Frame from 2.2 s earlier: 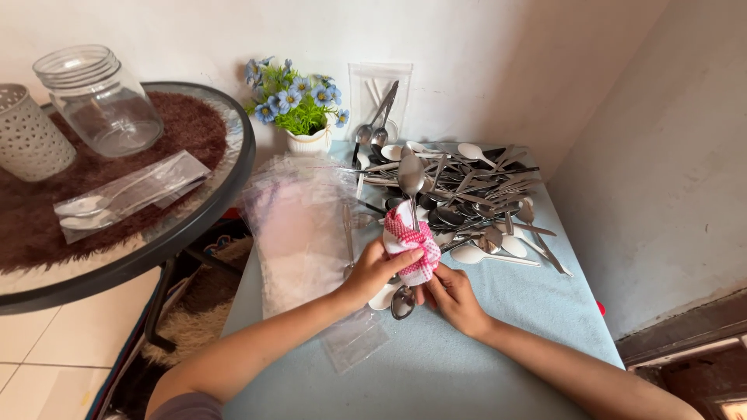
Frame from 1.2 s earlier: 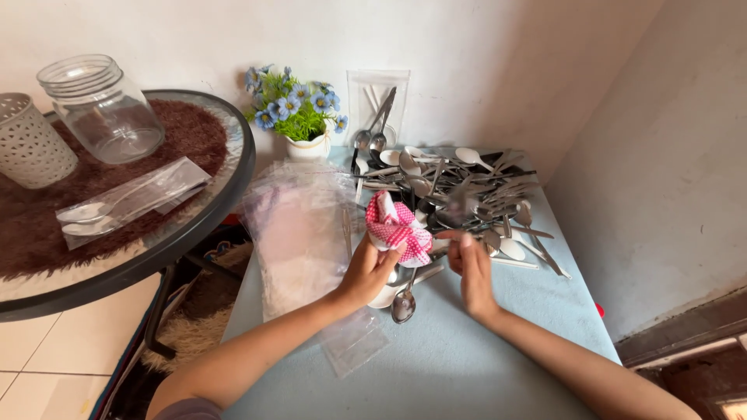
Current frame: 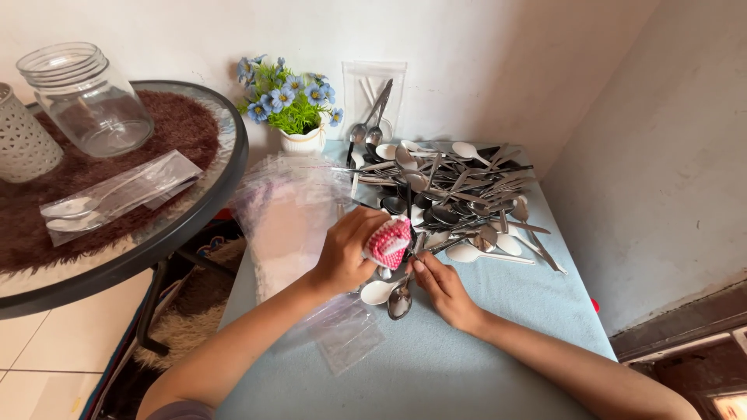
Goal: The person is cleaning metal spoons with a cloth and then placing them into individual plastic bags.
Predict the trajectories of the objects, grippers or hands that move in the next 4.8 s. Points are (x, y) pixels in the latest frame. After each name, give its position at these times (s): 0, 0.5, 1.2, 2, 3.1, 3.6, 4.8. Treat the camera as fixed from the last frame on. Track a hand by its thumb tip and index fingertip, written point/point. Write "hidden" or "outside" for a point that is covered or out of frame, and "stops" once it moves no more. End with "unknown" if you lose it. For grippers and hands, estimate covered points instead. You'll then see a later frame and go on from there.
left hand: (391, 240)/(392, 225) (395, 245)/(397, 233) (380, 237)/(388, 231) (388, 240)/(391, 231) (405, 242)/(401, 233) (413, 254)/(400, 229) (412, 257)/(389, 224)
right hand: (420, 262)/(407, 274) (416, 268)/(406, 280) (412, 265)/(407, 284) (411, 267)/(407, 286) (408, 264)/(400, 273) (408, 269)/(402, 282) (417, 284)/(407, 281)

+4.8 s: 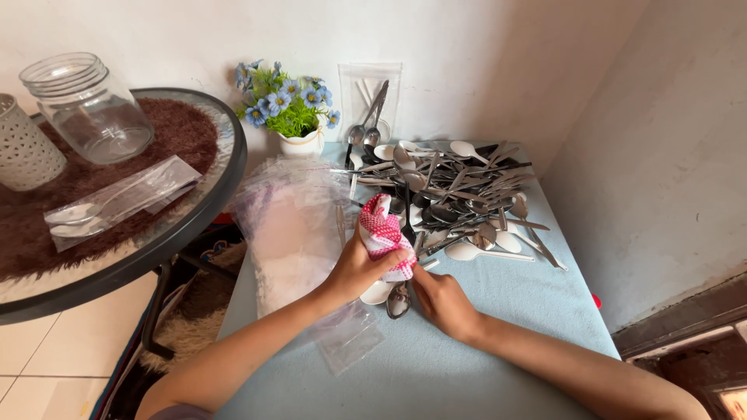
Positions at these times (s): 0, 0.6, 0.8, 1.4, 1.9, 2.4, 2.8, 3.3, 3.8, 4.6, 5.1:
red and white checkered cloth: (385, 236) (386, 236) (378, 231) (394, 235) (384, 217) (393, 228) (403, 231) (397, 240) (388, 239) (401, 238) (375, 222)
metal spoon: hidden hidden hidden (396, 263) (392, 262) (406, 242) (408, 246) (402, 254) (396, 262) (406, 244) (397, 248)
left hand: (410, 255)/(387, 223) (406, 238)/(401, 226) (399, 232)/(389, 214) (377, 228)/(392, 215) (364, 216)/(375, 198) (379, 233)/(390, 213) (397, 243)/(398, 222) (394, 237)/(394, 234) (380, 222)/(386, 235) (410, 268)/(397, 215) (381, 226)/(379, 212)
right hand: (416, 282)/(407, 279) (416, 276)/(408, 274) (408, 281)/(405, 282) (404, 274)/(398, 280) (399, 276)/(388, 275) (413, 254)/(409, 275) (411, 263)/(413, 292) (407, 271)/(408, 291) (404, 275)/(403, 291) (415, 265)/(400, 264) (410, 266)/(393, 275)

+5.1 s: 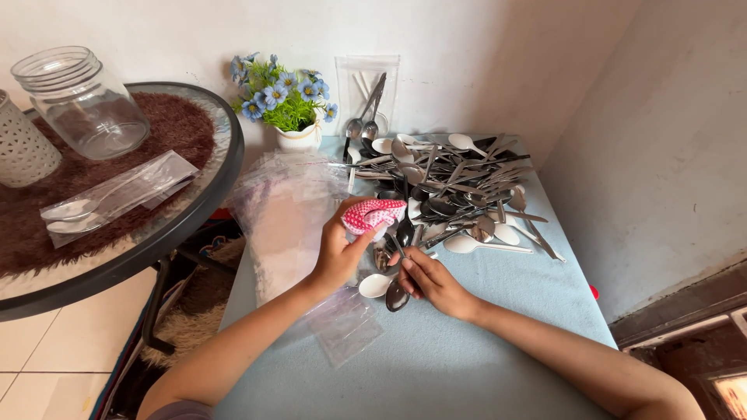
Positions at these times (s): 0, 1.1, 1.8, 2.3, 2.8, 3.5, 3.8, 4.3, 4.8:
red and white checkered cloth: (372, 216) (365, 216) (360, 213) (374, 189) (379, 162) (376, 226) (361, 220) (399, 253) (389, 245)
metal spoon: (394, 243) (391, 240) (389, 240) (396, 229) (390, 208) (396, 256) (396, 239) (392, 237) (390, 234)
left hand: (378, 220)/(376, 206) (373, 215)/(368, 204) (372, 217)/(366, 205) (391, 188)/(369, 176) (396, 161)/(384, 149) (393, 232)/(386, 220) (366, 220)/(362, 207) (409, 264)/(405, 220) (398, 245)/(390, 231)
right hand: (408, 261)/(391, 269) (405, 262)/(392, 267) (406, 264)/(390, 244) (410, 244)/(420, 193) (387, 225)/(383, 184) (404, 275)/(396, 272) (409, 266)/(401, 268) (410, 273)/(405, 281) (405, 279)/(400, 287)

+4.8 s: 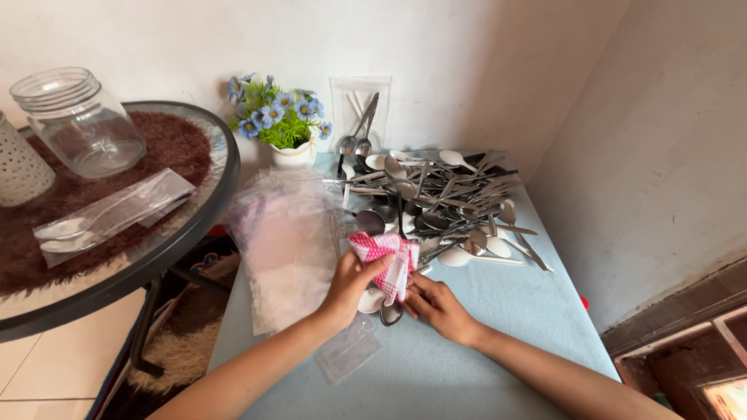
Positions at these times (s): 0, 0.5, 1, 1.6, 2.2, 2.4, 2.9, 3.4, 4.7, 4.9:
red and white checkered cloth: (386, 260) (401, 265) (382, 246) (383, 247) (374, 244) (393, 259) (391, 257) (410, 278) (391, 254) (390, 256)
metal spoon: (388, 250) (393, 249) (384, 255) (388, 259) (389, 270) (393, 255) (393, 250) (417, 244) (420, 249) (425, 249)
left hand: (395, 260)/(387, 246) (407, 280)/(405, 264) (393, 263)/(392, 257) (393, 262)/(387, 262) (391, 252)/(383, 257) (408, 275)/(400, 279) (406, 268)/(397, 271) (419, 290)/(412, 294) (399, 261)/(400, 259) (397, 259)/(403, 244)
right hand: (402, 294)/(398, 302) (408, 289)/(401, 293) (396, 292)/(399, 303) (398, 301)/(400, 255) (394, 308)/(395, 264) (403, 299)/(406, 252) (394, 317)/(405, 251) (434, 289)/(409, 251) (433, 254)/(419, 265) (433, 264)/(421, 269)

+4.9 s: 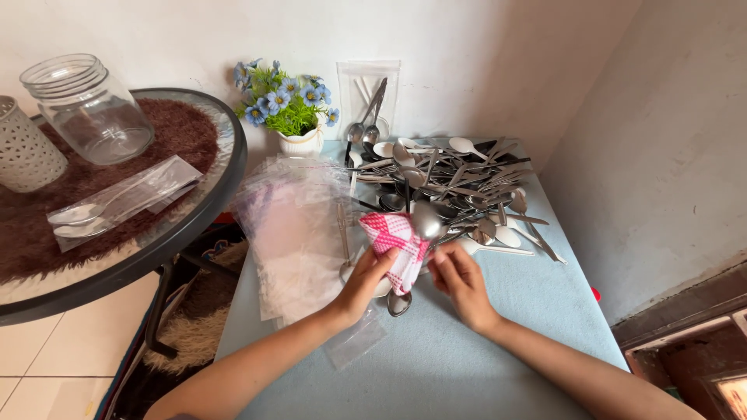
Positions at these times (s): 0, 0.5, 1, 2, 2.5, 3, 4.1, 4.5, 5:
red and white checkered cloth: (396, 246) (383, 244) (384, 250) (384, 246) (380, 246) (382, 246) (388, 253) stops
metal spoon: (432, 239) (402, 262) (402, 267) (400, 269) (398, 271) (400, 271) (406, 273) stops
left hand: (403, 249)/(409, 234) (401, 249)/(395, 247) (402, 256)/(395, 257) (403, 261)/(401, 252) (397, 259)/(401, 252) (387, 237)/(392, 245) (395, 237)/(401, 251) (399, 245)/(398, 254) (408, 254)/(405, 263)
right hand: (440, 255)/(427, 260) (416, 274)/(406, 286) (416, 277)/(406, 287) (412, 287)/(407, 290) (410, 292)/(407, 292) (412, 286)/(409, 296) (415, 280)/(415, 293) (416, 283)/(415, 293) (415, 276)/(415, 293)

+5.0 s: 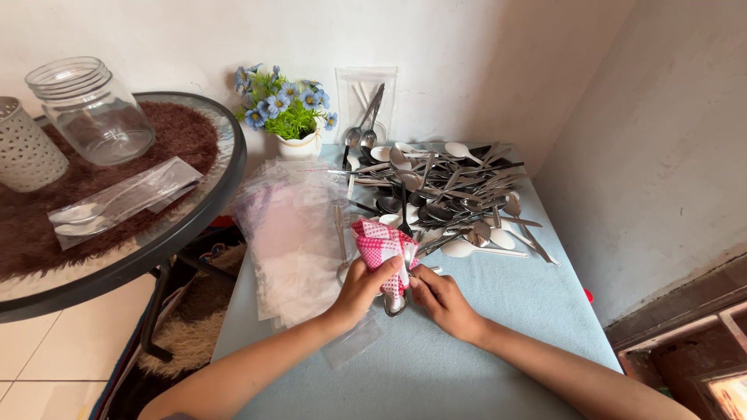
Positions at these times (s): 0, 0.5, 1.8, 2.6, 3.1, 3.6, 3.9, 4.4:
red and white checkered cloth: (384, 252) (346, 219) (383, 256) (385, 254) (386, 253) (382, 251) (385, 254) (379, 259)
metal spoon: (403, 268) (397, 253) (399, 267) (400, 268) (401, 267) (406, 255) (407, 246) (399, 254)
left hand: (405, 255)/(402, 265) (355, 227)/(357, 234) (392, 259)/(392, 246) (396, 258)/(391, 248) (397, 259)/(395, 246) (378, 242)/(380, 232) (405, 268)/(404, 254) (415, 265)/(403, 251)
right hand: (411, 277)/(412, 294) (420, 268)/(406, 279) (406, 274)/(403, 288) (405, 277)/(406, 295) (408, 276)/(406, 292) (415, 261)/(409, 274) (417, 264)/(408, 275) (413, 274)/(410, 286)

